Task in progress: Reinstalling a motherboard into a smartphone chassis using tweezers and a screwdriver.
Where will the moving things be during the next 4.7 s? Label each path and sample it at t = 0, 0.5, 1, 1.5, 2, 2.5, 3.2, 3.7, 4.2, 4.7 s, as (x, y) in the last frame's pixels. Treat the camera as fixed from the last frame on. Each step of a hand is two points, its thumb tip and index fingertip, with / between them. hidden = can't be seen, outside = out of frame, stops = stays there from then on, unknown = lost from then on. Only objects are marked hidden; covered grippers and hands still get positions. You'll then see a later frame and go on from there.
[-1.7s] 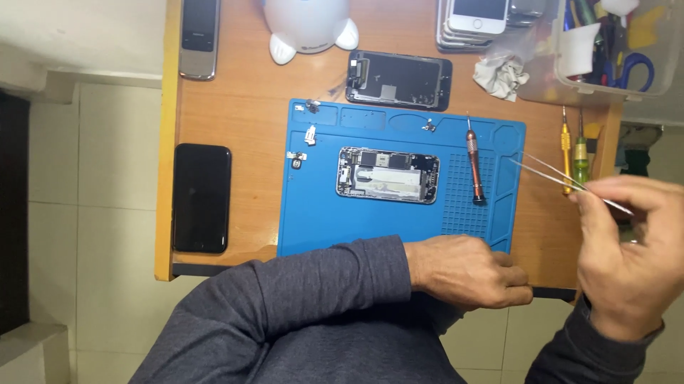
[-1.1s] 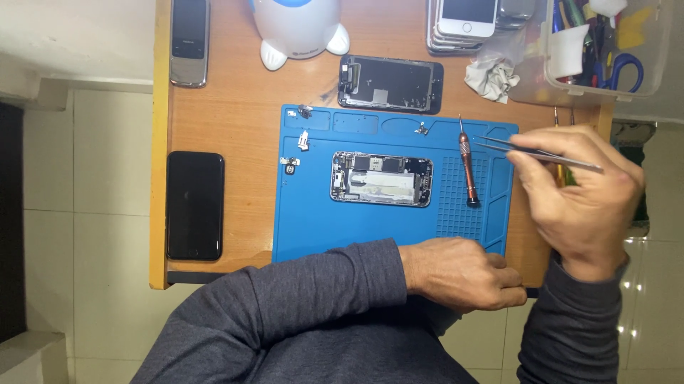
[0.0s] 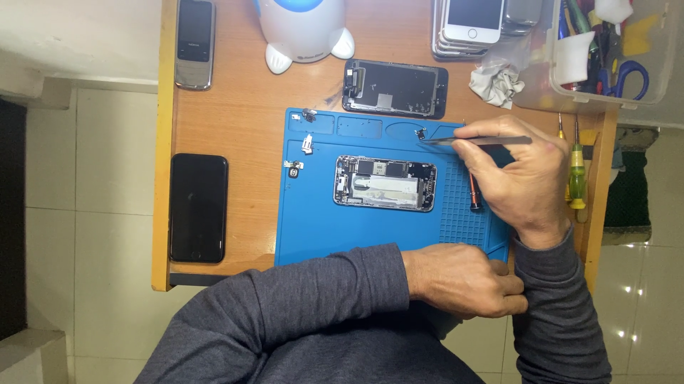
metal tweezers: (478, 141) (480, 135) (476, 126) (478, 120) (465, 158) (395, 202) (388, 207) (387, 208) stops
small black and silver phone component: (421, 133) (421, 133) (421, 133) (419, 133) (391, 157) hidden hidden hidden hidden hidden
left hand: (501, 297)/(504, 300) (501, 292)/(507, 299) (501, 292)/(506, 298) (499, 292)/(509, 298) (492, 310)/(506, 317) (524, 360)/(519, 354) (522, 354)/(516, 352) (523, 356)/(516, 351) (523, 355)/(514, 352) (362, 253)/(368, 233)
right hand: (459, 136)/(460, 134) (467, 133)/(461, 131) (458, 125)/(455, 126) (463, 119)/(458, 120) (434, 156)/(442, 152) (370, 200)/(374, 199) (366, 205)/(368, 206) (365, 204)/(366, 207) (365, 206)/(366, 207) (368, 209)/(367, 208)

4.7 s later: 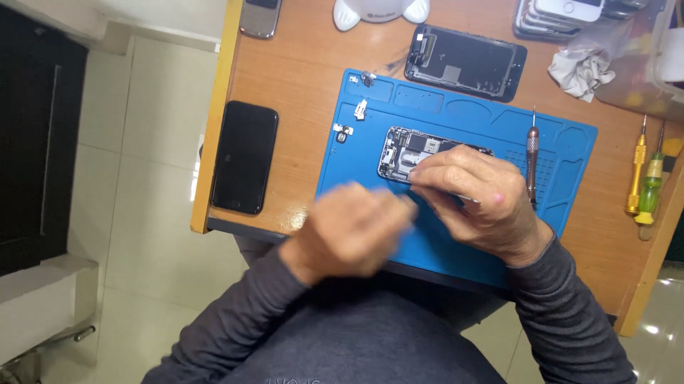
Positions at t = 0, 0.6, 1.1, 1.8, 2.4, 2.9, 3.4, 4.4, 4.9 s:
metal tweezers: (438, 188) (439, 187) (512, 185) (640, 252) (610, 252) (611, 231) (616, 218) stops
red precision screwdriver: (532, 159) (532, 159) (532, 159) (532, 159) (532, 159) (532, 159) (543, 163) (538, 177) (562, 144)
left hand: (403, 225)/(411, 207) (373, 181)/(382, 164) (375, 179)/(381, 165) (376, 178)/(382, 163) (367, 174)/(383, 162) outside (386, 318)/(431, 303) (372, 170)/(368, 159) (377, 174)/(370, 172)
right hand: (416, 182)/(415, 180) (414, 183)/(417, 178) (474, 175)/(481, 170) (633, 248)/(643, 241) (605, 248)/(606, 235) (613, 244)/(607, 220) (530, 192)/(543, 181) (530, 175)/(556, 171) (539, 140)/(547, 145)

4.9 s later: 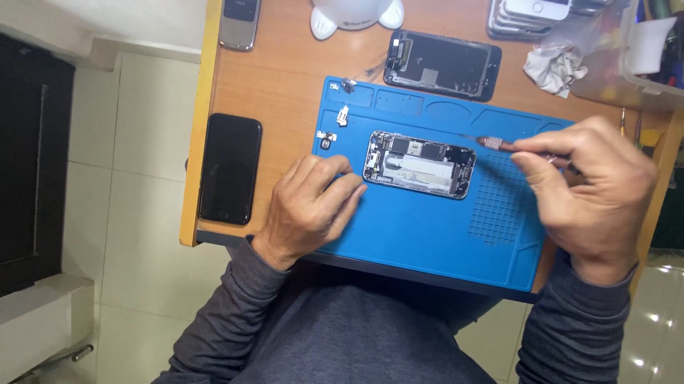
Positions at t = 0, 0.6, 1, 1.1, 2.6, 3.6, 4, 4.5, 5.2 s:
red precision screwdriver: (524, 150) (528, 101) (516, 101) (510, 101) (497, 150) (491, 156) (489, 155) (477, 159) (372, 182)
left hand: (362, 183)/(355, 182) (429, 237)/(410, 233) (428, 235)/(412, 230) (428, 235)/(413, 230) (385, 127)/(396, 130) (384, 127)/(393, 136) (386, 129)/(392, 137) (369, 124)/(385, 135) (344, 184)/(360, 171)
right hand: (516, 143)/(524, 146) (500, 102)/(496, 106) (492, 106)/(487, 109) (488, 106)/(483, 111) (488, 122)/(481, 125) (478, 135)/(476, 133) (476, 137)/(469, 138) (482, 138)/(476, 136) (424, 172)/(427, 174)

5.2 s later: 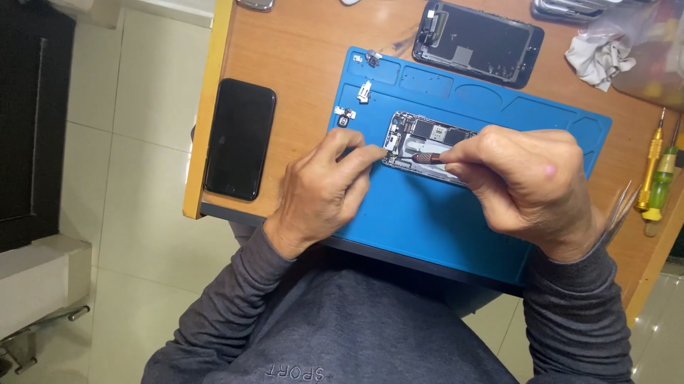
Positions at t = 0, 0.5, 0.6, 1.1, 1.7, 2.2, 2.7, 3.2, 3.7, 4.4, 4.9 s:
red precision screwdriver: (447, 159) (436, 161) (435, 161) (433, 160) (429, 160) (406, 161) (413, 159) (445, 154) (445, 155) (454, 153) (478, 129)
left hand: (360, 165)/(379, 152) (357, 157)/(373, 150) (357, 157)/(372, 150) (357, 158)/(373, 151) (358, 158)/(374, 152) (359, 158)/(375, 151) (374, 164)/(382, 144) (384, 162)/(384, 151) (381, 166)/(381, 147) (377, 163)/(379, 150) (379, 138)/(382, 141)
right hand: (451, 158)/(453, 161) (436, 163)/(441, 164) (437, 161)/(442, 164) (433, 160)/(438, 164) (428, 162)/(433, 163) (444, 149)/(420, 172) (445, 143)/(426, 171) (457, 144)/(455, 158) (460, 146)/(458, 158) (469, 146)/(459, 154) (490, 127)/(488, 125)

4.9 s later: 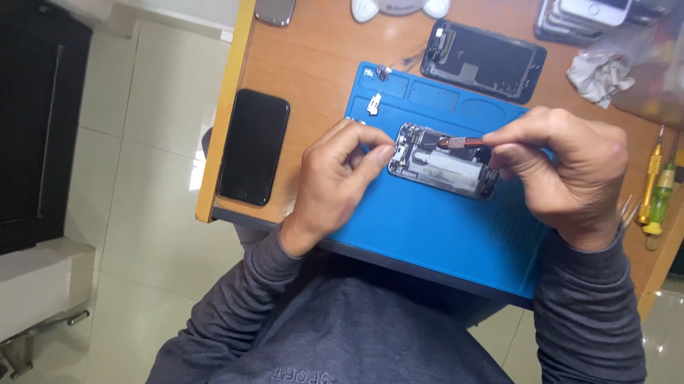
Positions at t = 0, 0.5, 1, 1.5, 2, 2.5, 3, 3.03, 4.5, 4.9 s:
red precision screwdriver: (483, 142) (513, 125) (498, 135) (490, 138) (489, 137) (489, 137) (492, 137) (492, 137) (437, 164) (435, 163)
left hand: (388, 148)/(391, 151) (413, 123)/(427, 125) (413, 124)/(423, 124) (409, 121)/(418, 128) (407, 121)/(416, 129) (408, 121)/(416, 129) (407, 124)/(416, 132) (407, 123)/(416, 132) (382, 162)/(387, 154) (381, 161)/(384, 153)
right hand: (494, 139)/(492, 138) (537, 116)/(530, 122) (510, 137)/(511, 131) (497, 145)/(500, 135) (499, 145)/(497, 135) (499, 144)/(500, 135) (505, 140)/(505, 136) (506, 140)/(506, 136) (442, 158)/(448, 168) (440, 156)/(446, 167)

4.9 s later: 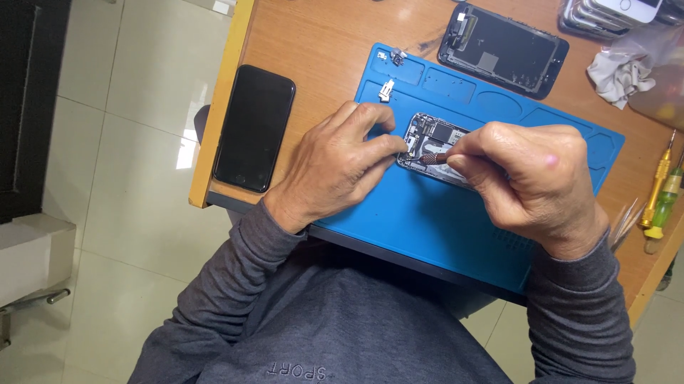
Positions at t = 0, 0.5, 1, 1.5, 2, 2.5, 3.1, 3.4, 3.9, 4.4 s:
red precision screwdriver: (451, 158) (447, 158) (442, 158) (430, 161) (425, 161) (428, 156) (436, 159) (437, 158) (430, 159) (428, 160)
right hand: (458, 151)/(463, 163) (455, 151)/(463, 161) (454, 151)/(462, 163) (438, 156)/(447, 170) (461, 143)/(454, 174) (423, 162)/(463, 161) (444, 155)/(458, 163) (445, 155)/(460, 163) (443, 155)/(455, 164) (444, 154)/(452, 166)

